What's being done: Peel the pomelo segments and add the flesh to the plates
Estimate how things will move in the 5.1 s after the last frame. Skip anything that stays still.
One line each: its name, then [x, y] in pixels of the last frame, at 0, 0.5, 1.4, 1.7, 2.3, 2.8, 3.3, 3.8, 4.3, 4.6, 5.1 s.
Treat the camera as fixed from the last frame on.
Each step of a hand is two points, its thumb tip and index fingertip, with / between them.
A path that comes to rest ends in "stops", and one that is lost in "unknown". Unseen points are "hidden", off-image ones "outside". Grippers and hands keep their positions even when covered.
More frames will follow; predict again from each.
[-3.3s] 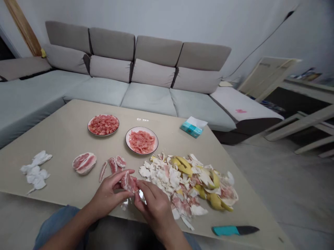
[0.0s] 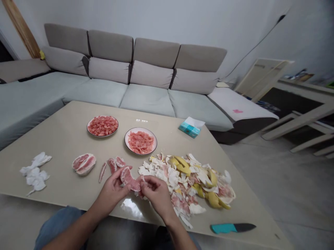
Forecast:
pink pomelo segment: [129, 179] [128, 189] [123, 199] stops
small pomelo piece with membrane: hidden hidden [130, 181] [134, 184] [134, 189] [133, 185] [133, 183] [136, 191] [134, 185] [134, 183] [133, 180]
left hand: [133, 183]/[131, 168] [130, 188]/[133, 177] [131, 177]/[130, 184] [133, 180]/[135, 187] [135, 185]/[135, 191] [133, 181]/[134, 186] [132, 181]/[134, 185] [134, 188]/[136, 193] [135, 181]/[134, 182] [133, 179]/[132, 181] [132, 179]/[131, 181]
right hand: [138, 181]/[137, 184] [151, 171]/[148, 168] [143, 176]/[140, 180] [138, 179]/[136, 179] [136, 182]/[134, 184] [136, 181]/[135, 175] [135, 184]/[132, 180] [136, 183]/[135, 185] [138, 180]/[136, 180] [140, 178]/[136, 180] [136, 181]/[136, 174]

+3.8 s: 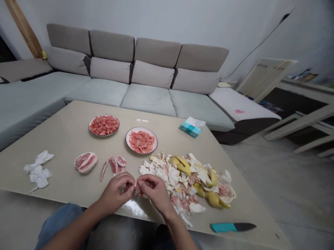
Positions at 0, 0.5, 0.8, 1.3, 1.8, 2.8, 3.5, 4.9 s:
small pomelo piece with membrane: [137, 189] [135, 183] [135, 181] [134, 179] [134, 181] [132, 179] [129, 174] [130, 178]
left hand: [135, 187]/[137, 191] [136, 179]/[134, 181] [134, 177]/[133, 180] [133, 177]/[132, 179] [135, 180]/[133, 182] [130, 174]/[128, 176] [127, 168]/[126, 170] [133, 174]/[128, 172]
right hand: [137, 182]/[136, 184] [139, 178]/[136, 179] [141, 177]/[137, 178] [137, 180]/[137, 173] [136, 179]/[135, 177] [141, 176]/[138, 173] [147, 145]/[145, 143] [134, 182]/[133, 180]

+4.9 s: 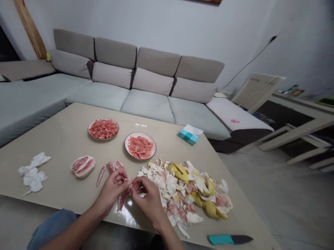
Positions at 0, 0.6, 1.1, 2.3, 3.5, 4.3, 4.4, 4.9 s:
pink pomelo segment: [122, 200] [122, 200] [122, 200] [124, 198] [132, 194] [130, 198] [129, 198] [124, 199]
left hand: [132, 180]/[126, 178] [125, 175]/[122, 169] [132, 181]/[132, 179] [124, 197]/[127, 193] [135, 186]/[135, 180] [134, 186]/[135, 184] [134, 186]/[135, 186] [135, 187]/[136, 200]
right hand: [133, 188]/[132, 186] [138, 182]/[140, 177] [136, 143]/[136, 141] [190, 177]/[185, 182] [138, 186]/[135, 187] [138, 192]/[139, 195] [138, 193]/[139, 196] [144, 193]/[147, 195]

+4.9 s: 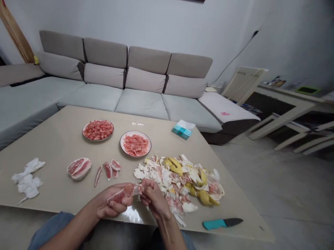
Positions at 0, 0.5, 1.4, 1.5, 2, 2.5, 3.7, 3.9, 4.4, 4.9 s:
pink pomelo segment: [120, 195] [126, 183] [125, 180] [126, 184] [125, 180] [126, 186] stops
left hand: [131, 184]/[132, 196] [134, 186]/[136, 186] [130, 185]/[127, 179] [131, 187]/[128, 181] [127, 179]/[128, 171] [129, 184]/[132, 176] [132, 189]/[133, 175] [128, 185]/[130, 170] [129, 185]/[131, 171] [129, 185]/[131, 177]
right hand: [139, 188]/[142, 190] [138, 183]/[139, 188] [166, 171]/[164, 169] [153, 176]/[149, 172] [131, 190]/[128, 185] [131, 192]/[127, 195] [131, 190]/[133, 193] [134, 185]/[135, 190] [129, 187]/[129, 178] [136, 183]/[133, 188]

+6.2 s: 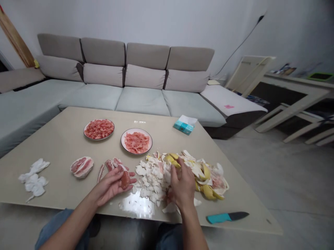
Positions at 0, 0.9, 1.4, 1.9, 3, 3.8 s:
pink pomelo segment: [125, 181] [122, 182] [124, 185] [125, 185] [128, 178] [122, 191]
left hand: [124, 173]/[127, 170] [129, 185]/[130, 179] [133, 190]/[134, 186] [132, 188]/[133, 186] [125, 172]/[128, 164] [132, 178]/[134, 184]
right hand: [174, 166]/[177, 158] [133, 183]/[130, 180] [133, 185]/[133, 186] [136, 182]/[134, 183] [139, 178]/[138, 178] [154, 175]/[149, 176]

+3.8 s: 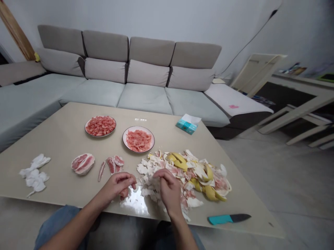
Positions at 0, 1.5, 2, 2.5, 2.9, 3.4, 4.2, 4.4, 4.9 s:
pink pomelo segment: [124, 190] [123, 185] [132, 139] [130, 149] [127, 169] [128, 168] [130, 166] stops
left hand: [135, 178]/[136, 184] [131, 174]/[134, 178] [137, 135]/[136, 135] [132, 137]/[136, 146] [132, 170]/[132, 168] stops
right hand: [157, 174]/[152, 176] [140, 175]/[137, 178] [144, 138]/[141, 138] [135, 154]/[135, 142] [135, 170]/[133, 165] [134, 170]/[133, 175] [141, 170]/[140, 166] [140, 169]/[138, 170] [141, 168]/[142, 170]

